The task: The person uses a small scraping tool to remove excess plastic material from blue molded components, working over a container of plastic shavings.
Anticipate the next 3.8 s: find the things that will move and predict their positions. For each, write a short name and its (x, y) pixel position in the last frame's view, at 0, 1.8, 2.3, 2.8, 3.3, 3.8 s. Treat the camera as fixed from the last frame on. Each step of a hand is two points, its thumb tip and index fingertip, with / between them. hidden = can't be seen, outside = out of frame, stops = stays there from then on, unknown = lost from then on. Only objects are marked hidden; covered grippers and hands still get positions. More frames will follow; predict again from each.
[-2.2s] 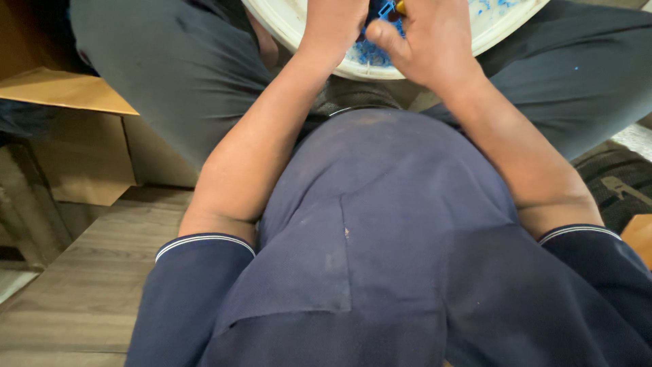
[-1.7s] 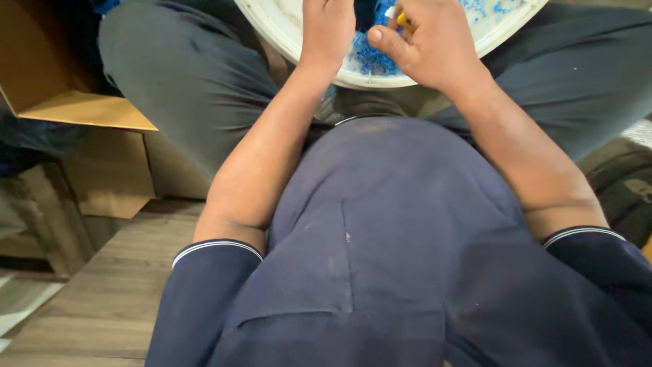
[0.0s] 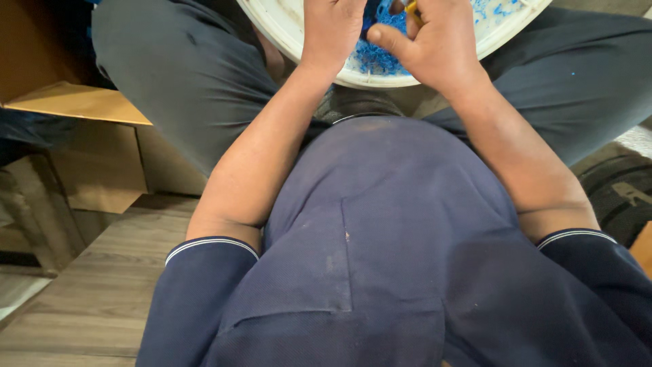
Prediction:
blue molded plastic component: (375, 9) hidden (373, 22) stops
yellow utility knife: (412, 8) (394, 15) (389, 23) (394, 17) stops
right hand: (375, 38)/(399, 12) (361, 62)/(390, 19) (363, 53)/(383, 21) (365, 47)/(389, 21) stops

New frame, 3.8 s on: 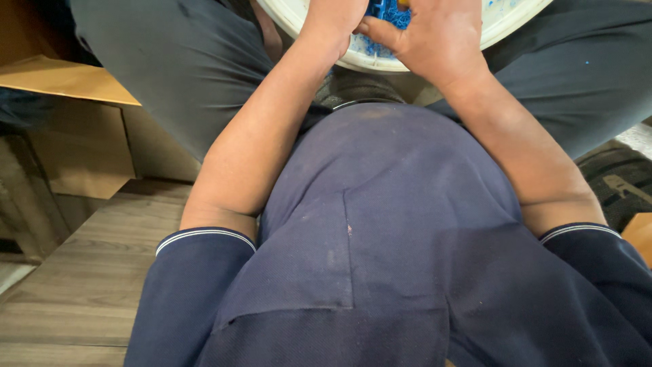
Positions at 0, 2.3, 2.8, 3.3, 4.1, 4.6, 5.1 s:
right hand: (369, 32)/(397, 8) outside/(408, 16) outside outside/(406, 6) (380, 24)/outside (376, 21)/outside (369, 27)/(391, 8)

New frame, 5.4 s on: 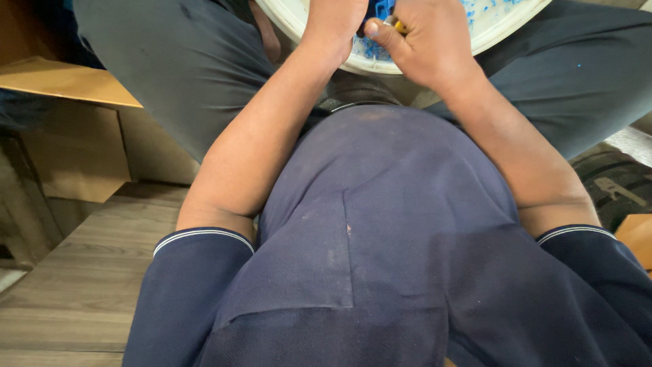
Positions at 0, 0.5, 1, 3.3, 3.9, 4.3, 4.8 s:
blue molded plastic component: (379, 9) (376, 7) (374, 11) outside outside outside outside
yellow utility knife: (399, 25) (410, 2) (410, 11) (429, 19) outside outside outside
right hand: (372, 32)/(402, 34) (378, 21)/(406, 19) (398, 11)/(398, 7) (396, 44)/(418, 26) outside outside outside

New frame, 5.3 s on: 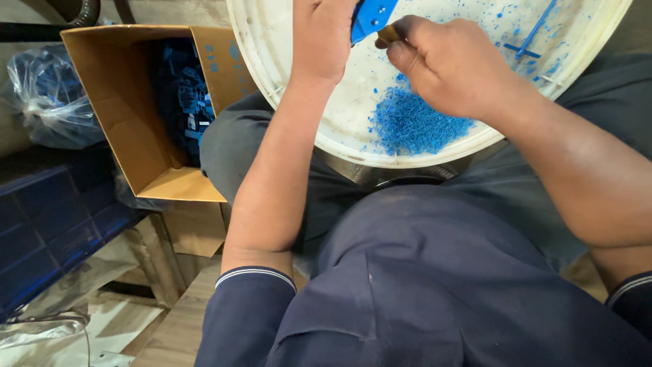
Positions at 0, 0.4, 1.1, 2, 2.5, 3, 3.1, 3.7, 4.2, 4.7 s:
yellow utility knife: (389, 36) (381, 59) (376, 58) (387, 54) (430, 43) (392, 31) (390, 38) (392, 52) (398, 40) (392, 36)
left hand: outside/(356, 10) outside/(353, 11) (353, 2)/(354, 14) (362, 3)/(364, 10) outside outside/(353, 11) outside/(353, 14) outside/(347, 10) outside/(345, 17) outside/(346, 20)
right hand: (391, 46)/(382, 44) (379, 65)/(367, 80) (376, 67)/(363, 70) (385, 68)/(392, 61) (417, 20)/(399, 19) (398, 42)/(388, 44) (395, 47)/(385, 49) (392, 61)/(375, 54) (395, 55)/(392, 35) (395, 53)/(391, 31)

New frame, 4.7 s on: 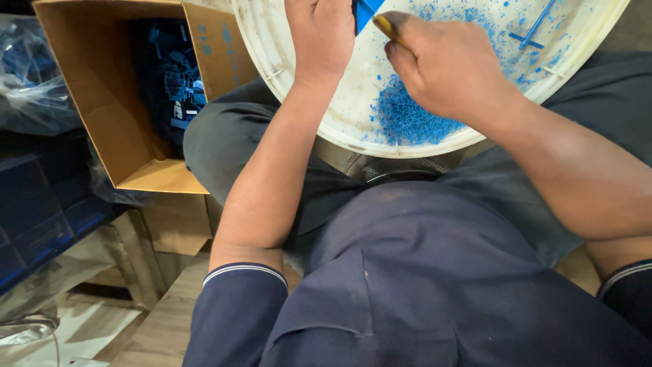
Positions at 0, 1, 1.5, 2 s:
blue molded plastic component: (367, 11) (361, 13) (389, 9) (363, 5)
yellow utility knife: (389, 29) (406, 22) (451, 54) outside
left hand: outside/(341, 11) outside outside (401, 30)/outside
right hand: (391, 47)/(387, 23) (408, 35)/(418, 34) outside/(426, 22) (434, 1)/(414, 3)

